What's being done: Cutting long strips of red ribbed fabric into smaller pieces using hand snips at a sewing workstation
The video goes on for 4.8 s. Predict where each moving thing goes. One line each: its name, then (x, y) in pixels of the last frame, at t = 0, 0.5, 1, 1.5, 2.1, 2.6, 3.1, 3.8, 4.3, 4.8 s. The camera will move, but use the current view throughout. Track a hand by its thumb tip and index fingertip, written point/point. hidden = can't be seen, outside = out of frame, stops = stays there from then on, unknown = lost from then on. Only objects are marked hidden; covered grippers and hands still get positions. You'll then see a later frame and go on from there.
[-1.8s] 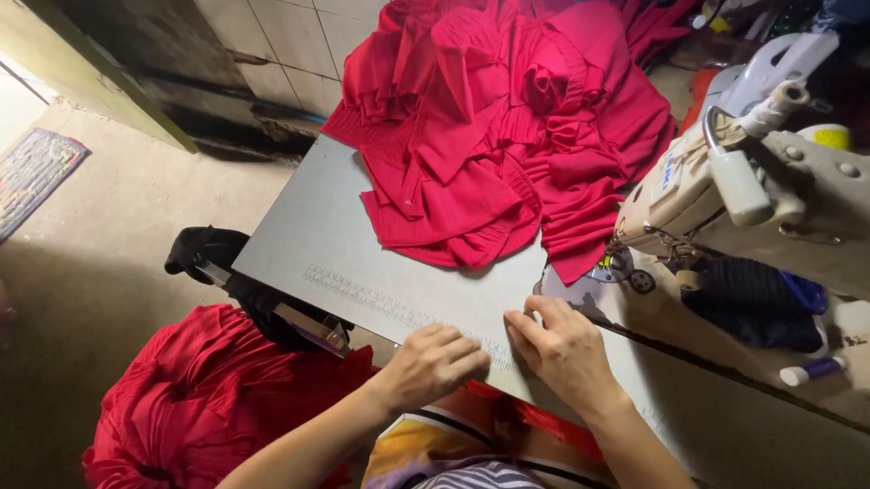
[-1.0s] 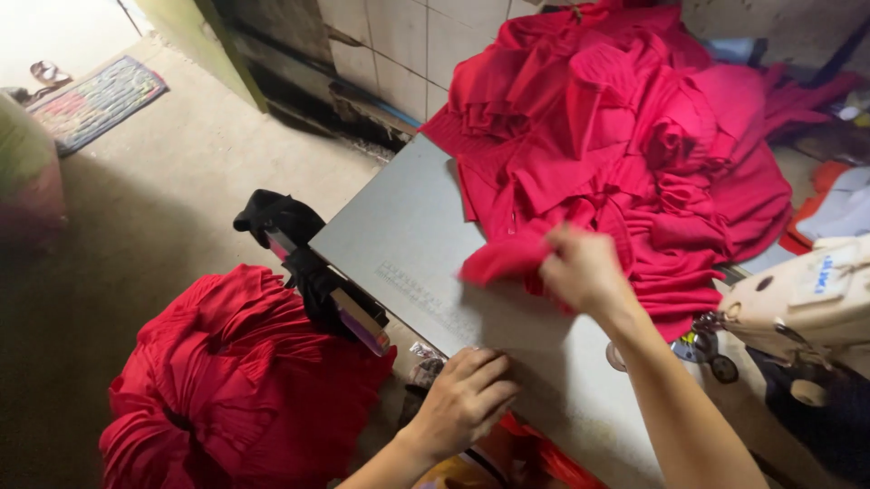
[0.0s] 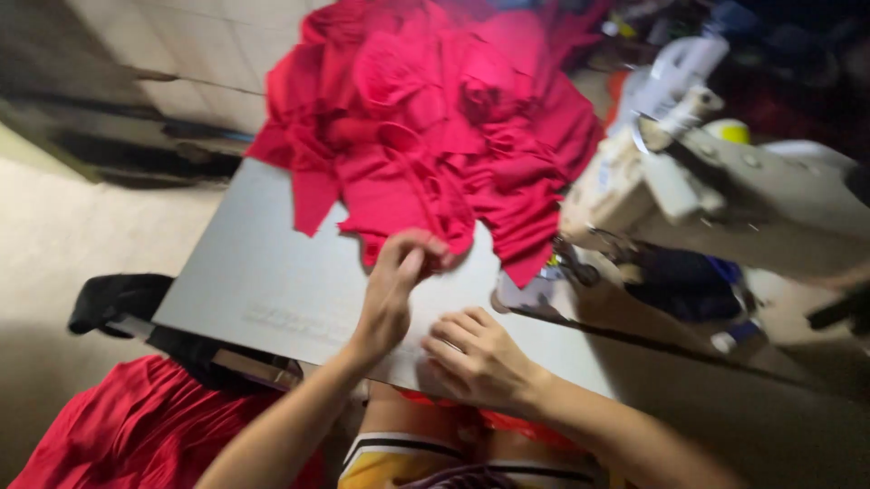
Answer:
pile of red ribbed fabric: (421, 129) (402, 127) (400, 133) (400, 138) (396, 140) (396, 136) (438, 150) (455, 160) (445, 136) (427, 138)
blue-handled thread snips: hidden hidden hidden hidden hidden hidden (601, 347) (595, 384) outside (786, 401)
red ribbed fabric strip: hidden hidden hidden hidden (482, 299) (441, 310) (461, 354) (490, 372) (605, 435) (612, 390)
red ribbed fabric strip: hidden hidden hidden hidden hidden hidden hidden hidden (433, 306) (455, 273)
left hand: (416, 251)/(436, 250) (518, 243)/(529, 219) (515, 240)/(532, 216) (493, 230)/(472, 235) (502, 271)/(484, 265) (446, 271)/(432, 270) (497, 371)/(472, 359) (520, 396)/(513, 394) (411, 424)/(400, 420) (444, 338)/(452, 307)
right hand: (427, 357)/(425, 346) (684, 253)/(684, 255) (677, 272)/(676, 277) (604, 292)/(635, 275) (866, 444)/outside unknown

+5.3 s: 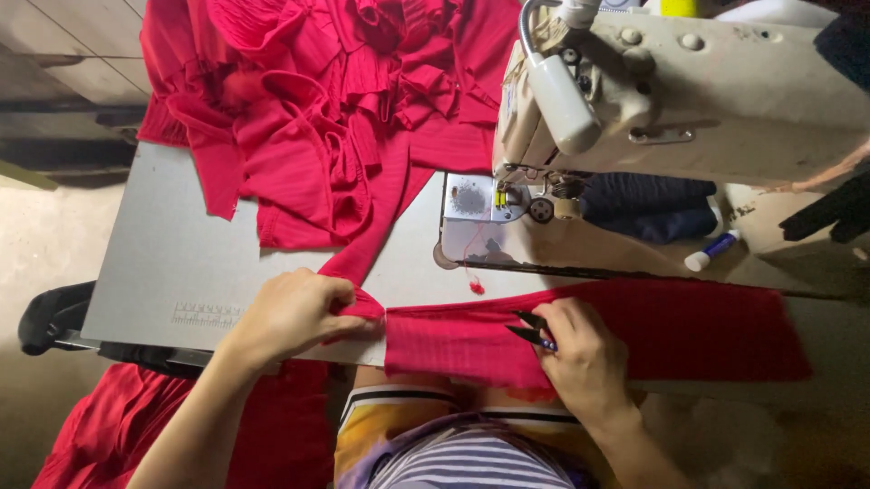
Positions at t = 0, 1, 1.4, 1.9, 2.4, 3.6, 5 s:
blue-handled thread snips: (534, 331) (530, 304) (528, 316) (414, 343) (458, 338) hidden (439, 312)
red ribbed fabric strip: (591, 333) (601, 320) (575, 317) (586, 315) (589, 319) (589, 319) hidden
red ribbed fabric strip: (374, 231) (368, 223) (336, 236) (355, 234) (372, 247) (572, 350) (572, 301)
red ribbed fabric strip: hidden hidden hidden hidden hidden (285, 275) (372, 322)
left hand: (375, 330)/(338, 323) (378, 278)/(372, 293) (354, 272)/(352, 278) (376, 284)/(371, 290) (408, 341)/(396, 334) (315, 339)/(270, 343) (381, 330)/(373, 315)
right hand: (549, 334)/(538, 320) (535, 318)/(534, 295) (506, 315)/(503, 303) (417, 300)/(385, 335) (431, 359)/(430, 334) (805, 344)/(835, 340) (423, 336)/(398, 307)

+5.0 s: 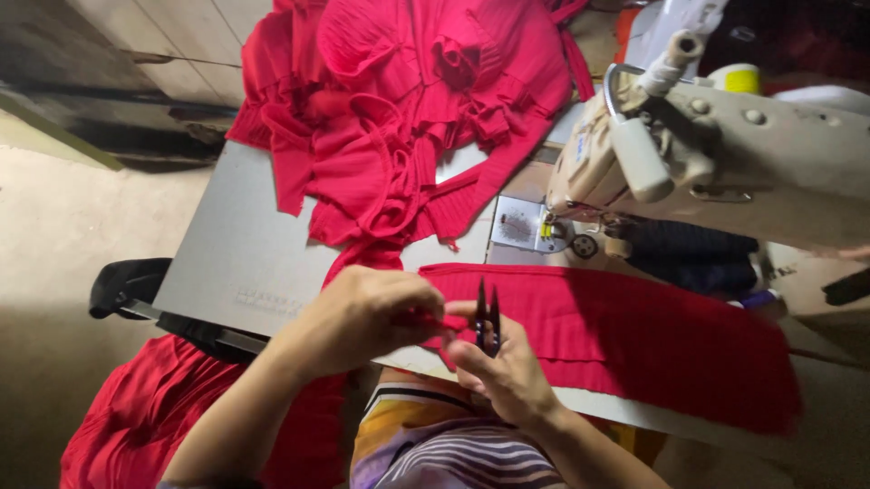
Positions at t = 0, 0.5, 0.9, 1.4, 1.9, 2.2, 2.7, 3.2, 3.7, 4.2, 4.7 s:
blue-handled thread snips: (487, 323) hidden hidden hidden (538, 375) (440, 342) (524, 314) outside (527, 375) (441, 337) outside
red ribbed fabric strip: (428, 323) (633, 367) (622, 421) (609, 393) (607, 332) (607, 333) (635, 337) hidden hidden hidden hidden
red ribbed fabric strip: hidden (312, 282) (385, 278) (363, 293) (393, 273) (397, 274) (422, 261) (612, 361) (594, 336) (601, 334) (602, 311)
red ribbed fabric strip: hidden hidden hidden hidden hidden hidden hidden (418, 229) (430, 231) (430, 228) (563, 380)
left hand: (436, 331)/(433, 316) (340, 325)/(333, 314) (344, 338)/(342, 335) (354, 320)/(352, 327) (410, 287)/(410, 279) (411, 287)/(408, 286) (469, 320)/(476, 303) (398, 326)/(366, 318) (406, 284)/(404, 286) (404, 298)/(402, 302) (387, 353)/(387, 342)

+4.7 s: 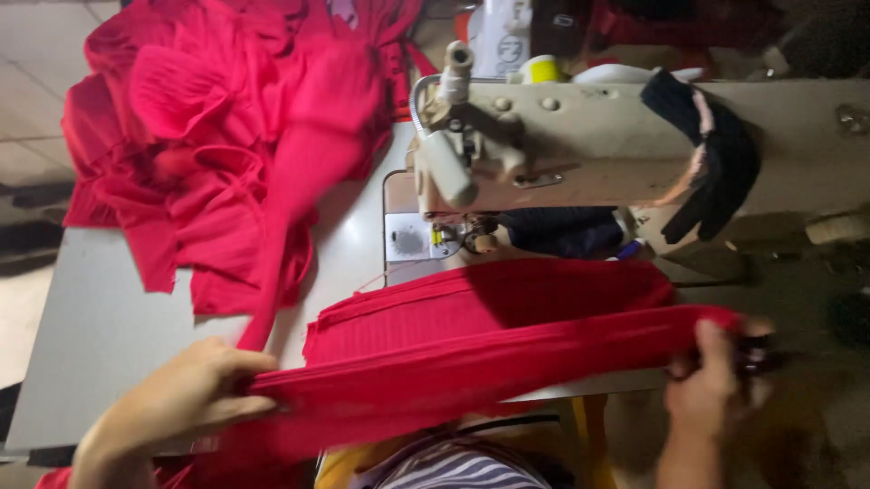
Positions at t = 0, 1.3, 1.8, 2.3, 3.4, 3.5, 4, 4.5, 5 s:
blue-handled thread snips: (745, 356) (313, 390) (538, 361) (733, 336) (472, 368) (434, 364) (515, 403) (572, 288) (666, 278)
red ribbed fabric strip: (489, 369) (502, 316) (521, 286) (521, 286) (521, 286) (521, 286) (521, 286) hidden hidden
red ribbed fabric strip: (279, 258) (317, 255) (370, 360) (482, 331) (352, 340) (336, 343) (321, 455) (453, 311) (502, 321)
red ribbed fabric strip: hidden hidden hidden (257, 302) (249, 304) (259, 301) (153, 363) (178, 305) (217, 336)
left hand: (286, 409)/(284, 397) (267, 366)/(236, 355) (309, 458)/(308, 369) (218, 363)/(204, 380) (201, 369)/(198, 375) (216, 365)/(215, 369) (89, 426)/(85, 448) (293, 297)/(278, 302) (265, 346)/(258, 344)
right hand: (691, 320)/(709, 318) (298, 341)/(287, 385) (357, 401)/(380, 378) (687, 308)/(713, 318) (456, 374)/(453, 347) (434, 375)/(416, 334) (487, 433)/(472, 404) (551, 319)/(556, 303) (633, 294)/(651, 280)

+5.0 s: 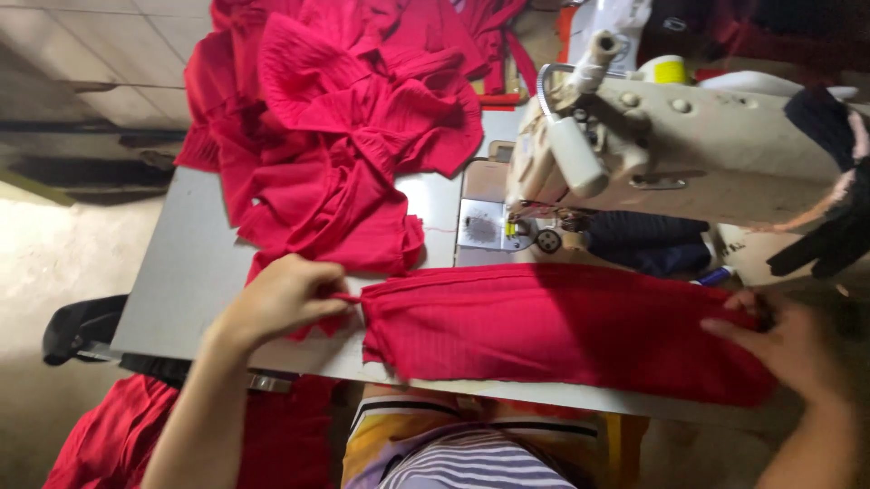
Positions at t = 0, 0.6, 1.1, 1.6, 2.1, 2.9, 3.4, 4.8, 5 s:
blue-handled thread snips: (759, 319) (575, 335) (401, 350) (424, 343) (510, 403) (795, 344) (432, 365) (793, 407) (681, 408)
red ribbed fabric strip: (564, 330) (548, 322) (560, 330) (571, 328) (571, 328) hidden hidden hidden hidden
red ribbed fabric strip: (306, 292) (302, 306) (313, 306) (281, 319) (401, 342) (567, 333) (558, 327) stops
red ribbed fabric strip: hidden hidden hidden hidden hidden (323, 308) (318, 318) (362, 379) (350, 397)
left hand: (346, 309)/(340, 307) (348, 299)/(352, 288) (346, 299)/(347, 296) (370, 349)/(369, 339) (444, 392)/(445, 378) (333, 292)/(320, 306) (356, 313)/(334, 312) (307, 382)/(301, 383) (367, 392)/(339, 389)
right hand: (716, 329)/(740, 319) (704, 301)/(697, 307) (396, 309)/(367, 344) (387, 366)/(391, 334) (474, 443)/(478, 351) (767, 322)/(824, 331) (434, 321)/(385, 346) (760, 351)/(758, 356) (644, 399)/(626, 374)

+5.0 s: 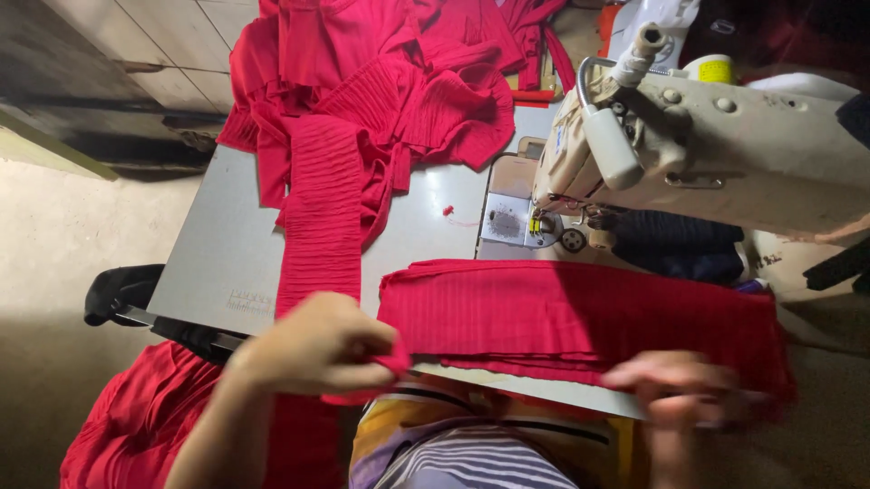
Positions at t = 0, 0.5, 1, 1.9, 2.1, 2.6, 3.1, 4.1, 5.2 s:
blue-handled thread snips: (707, 412) (494, 418) (636, 425) (817, 341) (839, 388) (802, 337) (420, 350) (630, 354) (410, 350)
red ribbed fabric strip: (374, 374) (429, 420) (462, 441) (566, 331) (559, 335) (563, 333) (581, 329) (638, 308) hidden
red ribbed fabric strip: (324, 231) (328, 238) (331, 247) (310, 226) (307, 227) (300, 225) (296, 225) (474, 339) (572, 326)
left hand: (390, 371)/(364, 365) (450, 414)/(415, 405) (326, 437)/(307, 421) (350, 289)/(349, 287) (316, 329)/(307, 337) (367, 274)/(364, 272) (366, 272)/(360, 270) (392, 353)/(362, 341) (367, 286)/(360, 289)
right hand: (669, 400)/(651, 375) (450, 444)/(459, 392) (634, 450)/(622, 443) (754, 340)/(788, 342) (792, 385)/(803, 378) (748, 329)/(788, 319) (417, 309)/(391, 339) (578, 335)/(587, 332) (406, 308)/(383, 341)

